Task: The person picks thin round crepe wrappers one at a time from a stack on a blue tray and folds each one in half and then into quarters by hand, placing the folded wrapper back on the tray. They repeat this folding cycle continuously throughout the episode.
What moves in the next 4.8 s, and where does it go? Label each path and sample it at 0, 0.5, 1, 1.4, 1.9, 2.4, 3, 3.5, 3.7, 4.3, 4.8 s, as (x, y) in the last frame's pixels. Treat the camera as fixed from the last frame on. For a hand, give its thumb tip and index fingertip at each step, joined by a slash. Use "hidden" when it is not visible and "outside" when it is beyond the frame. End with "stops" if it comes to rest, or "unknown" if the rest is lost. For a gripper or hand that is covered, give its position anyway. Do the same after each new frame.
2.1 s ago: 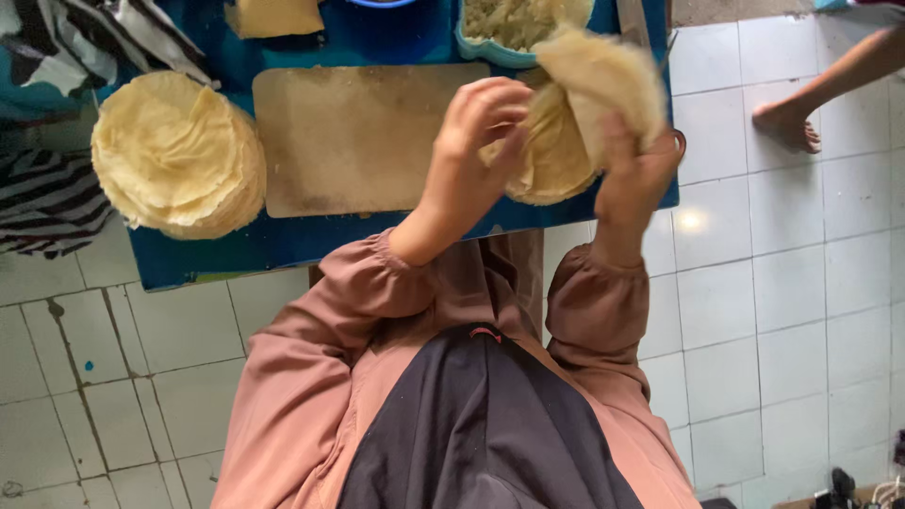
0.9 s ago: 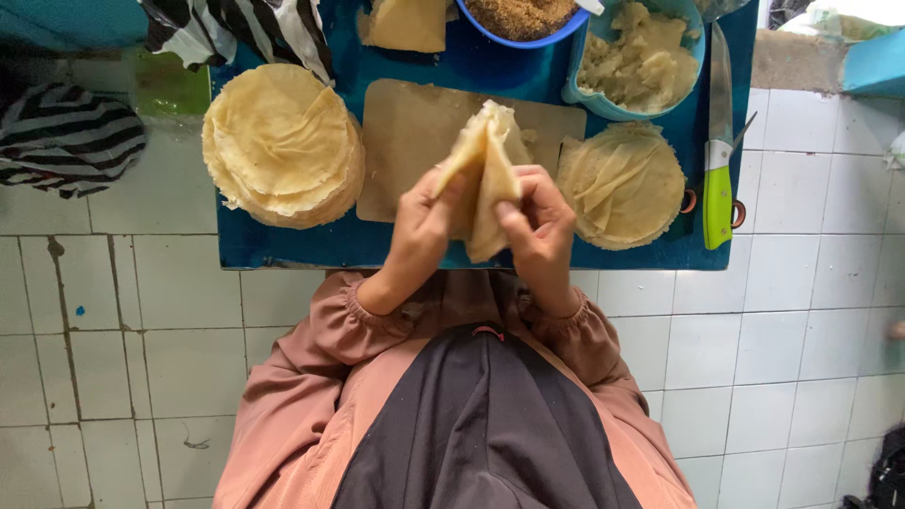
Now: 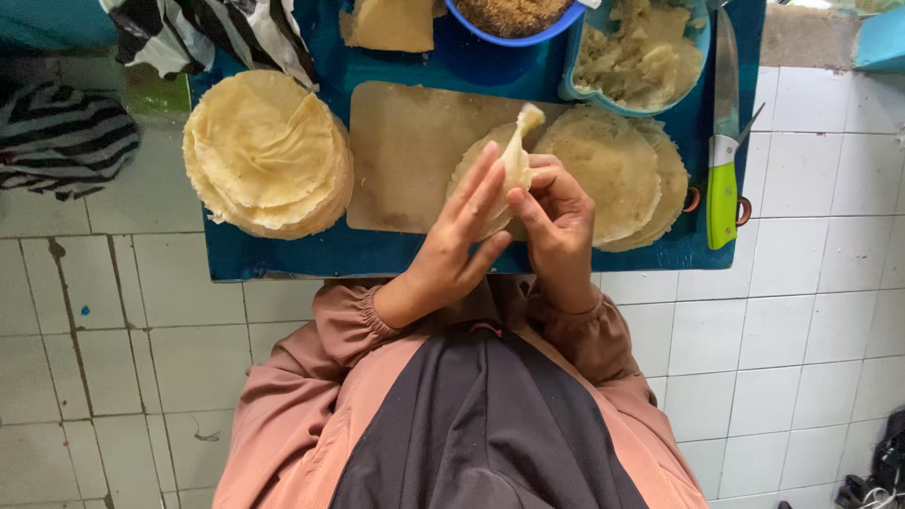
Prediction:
thin round crepe wrapper: hidden (468, 185) (486, 216) (384, 183) (278, 168) (271, 147) (267, 143) (258, 144) stops
thin round crepe wrapper: (498, 170) (499, 185) (514, 202) (558, 187) (583, 184) (582, 185) (575, 188) (568, 190) (510, 189) (441, 208) (477, 182)
left hand: (506, 232)/(504, 168) (446, 192)/(450, 185) (449, 194)/(458, 190) (304, 171)/(312, 162) (216, 118)/(216, 114) (232, 111)/(217, 98) (308, 145)/(296, 149) (297, 157)/(286, 133) (427, 202)/(435, 167) (398, 180)/(435, 161) (427, 212)/(444, 193)
right hand: (514, 193)/(511, 186) (532, 199)/(531, 191) (540, 180)/(536, 176) (629, 166)/(613, 138) (637, 164)/(626, 139) (633, 165)/(619, 136) (626, 166)/(612, 137) (608, 176)/(589, 155) (523, 187)/(522, 179) (489, 201)/(480, 181) (534, 159)/(540, 146)

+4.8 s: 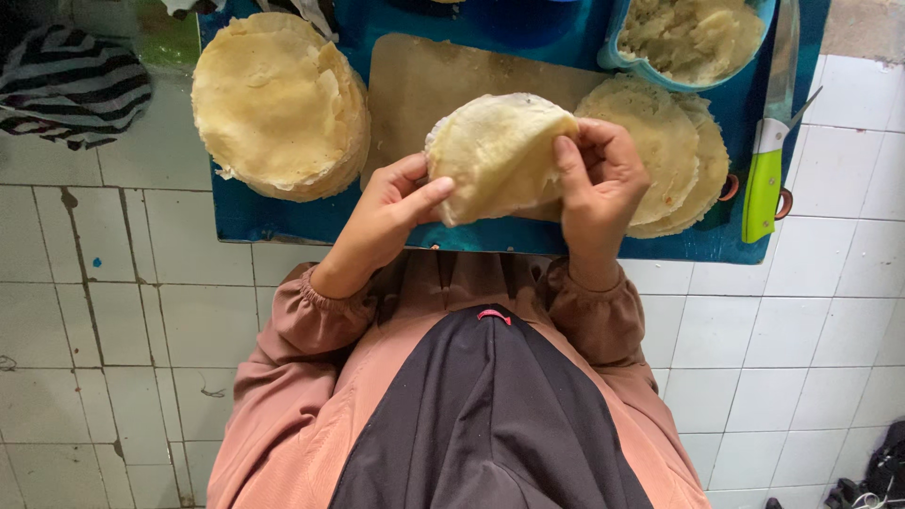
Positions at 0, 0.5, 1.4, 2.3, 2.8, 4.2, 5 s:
thin round crepe wrapper: hidden hidden hidden hidden (455, 149) (364, 166) (291, 99)
thin round crepe wrapper: (498, 156) (477, 140) (472, 167) (453, 144) (490, 137) (539, 160) (576, 171)
left hand: (443, 184)/(462, 166) (435, 181)/(441, 168) (420, 169)/(426, 152) (464, 197)/(464, 175) (439, 191)/(442, 148) (253, 143)/(275, 123) (209, 63)/(208, 53)
right hand: (561, 135)/(569, 121) (468, 185)/(476, 171) (528, 163)/(526, 148) (470, 208)/(487, 181) (522, 175)/(521, 176) (631, 161)/(605, 141) (636, 155)/(625, 124)

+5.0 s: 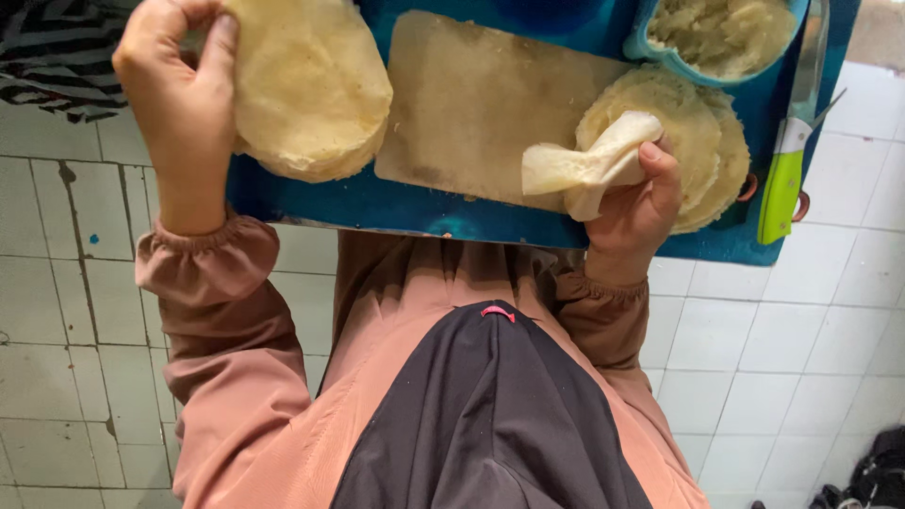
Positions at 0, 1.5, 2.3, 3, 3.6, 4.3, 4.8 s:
bunch of thin crepe wrappers: (665, 134) (665, 134) (647, 144) (601, 139) (593, 149) (620, 154) (621, 160)
thin round crepe wrapper: (591, 165) (291, 80) (291, 78) (291, 78) (291, 78) hidden hidden
thin round crepe wrapper: hidden hidden hidden (540, 150) (513, 152) (297, 89) (281, 78)
left hand: (221, 37)/(221, 25) (235, 86)/(210, 70) (353, 116)/(288, 45) (526, 150)/(544, 156) (477, 129)/(489, 134) (242, 73)/(221, 42) (232, 66)/(215, 28)
right hand: (652, 152)/(642, 120) (353, 138)/(328, 109) (588, 182)/(611, 175) (583, 182)/(587, 179) (623, 168)/(619, 158) (687, 162)/(676, 116) (683, 169)/(675, 116)

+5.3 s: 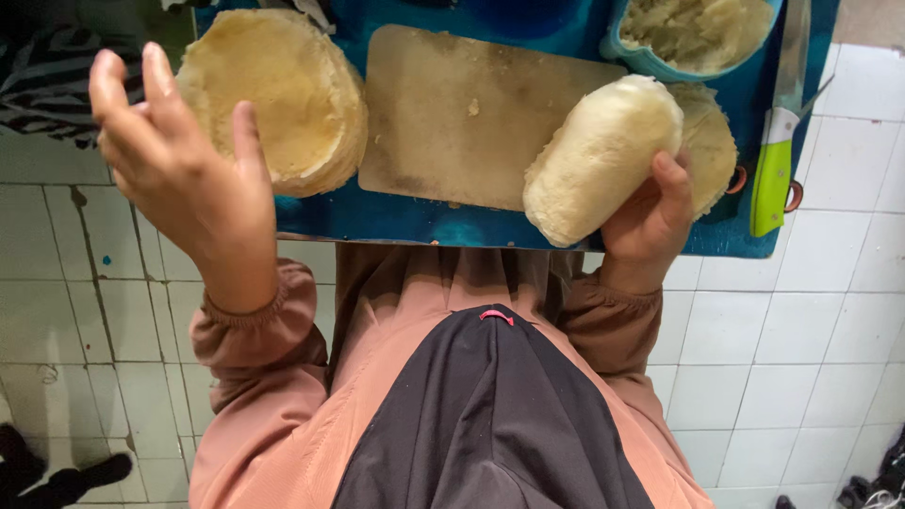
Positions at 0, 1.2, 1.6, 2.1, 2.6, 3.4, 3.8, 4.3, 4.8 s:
bunch of thin crepe wrappers: (601, 158) (484, 141) (487, 155) (524, 153) (572, 156) (571, 162) (527, 163) (497, 142) (502, 146)
thin round crepe wrapper: hidden hidden (463, 152) (459, 150) (284, 106) (284, 101) (266, 101) stops
left hand: (245, 109)/(169, 59) (466, 183)/(468, 171) (444, 165)/(450, 162) (412, 147)/(423, 149) (192, 93)/(220, 92) (217, 63)/(191, 32) (449, 179)/(456, 163) (470, 189)/(480, 175) (478, 190)/(476, 182)
right hand: (663, 160)/(657, 114) (498, 184)/(504, 160) (523, 163)/(520, 161) (550, 159)/(543, 143) (631, 152)/(626, 118) (630, 156)/(624, 120) (566, 169)/(549, 158) (502, 186)/(502, 167) (522, 172)/(527, 157)

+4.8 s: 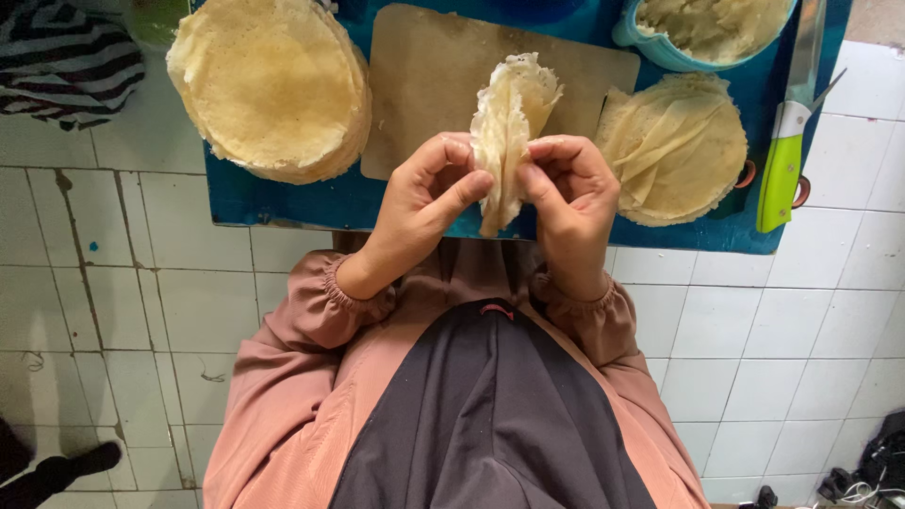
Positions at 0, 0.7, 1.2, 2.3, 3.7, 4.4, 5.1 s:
bunch of thin crepe wrappers: (509, 134) (516, 153) (537, 134) (613, 123) (500, 98) (494, 132) (603, 134)
thin round crepe wrapper: hidden hidden (453, 134) (293, 84) (266, 84) (266, 84) hidden
thin round crepe wrapper: hidden hidden hidden hidden hidden (470, 144) (281, 95)
left hand: (482, 181)/(480, 171) (482, 176)/(476, 135) (427, 137)/(463, 115) (254, 79)/(213, 16) (471, 157)/(495, 129) (439, 147)/(478, 122) (181, 94)/(233, 39)
right hand: (528, 163)/(533, 147) (515, 174)/(517, 167) (566, 164)/(566, 152) (615, 130)/(640, 95) (481, 165)/(489, 156) (543, 159)/(541, 130) (666, 117)/(663, 92)

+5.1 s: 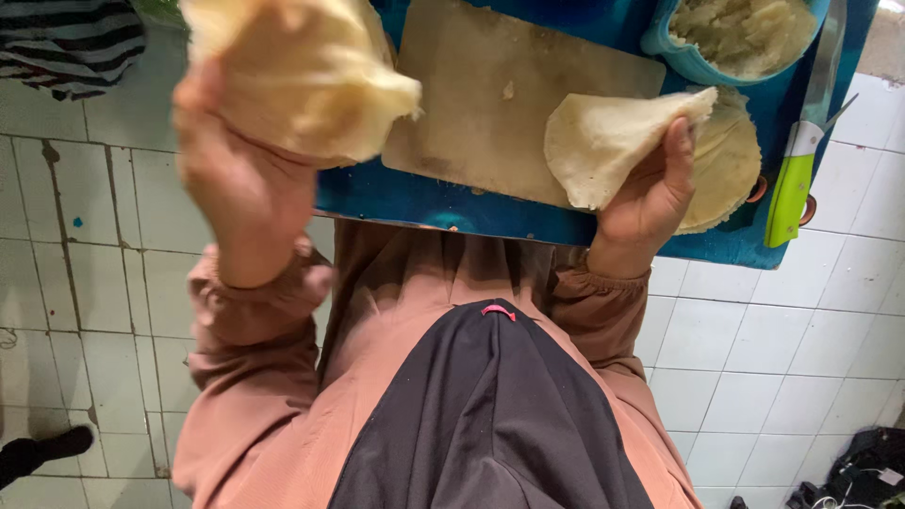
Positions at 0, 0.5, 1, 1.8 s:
bunch of thin crepe wrappers: (615, 141) (603, 145) (596, 146) (593, 146)
thin round crepe wrapper: (304, 78) (304, 72) (300, 73) (297, 60)
left hand: (202, 68)/(258, 16) (254, 51)/outside (243, 53)/outside (344, 102)/(320, 93)
right hand: (679, 129)/(678, 104) (652, 132)/(660, 98) (646, 133)/(651, 100) (639, 132)/(644, 99)

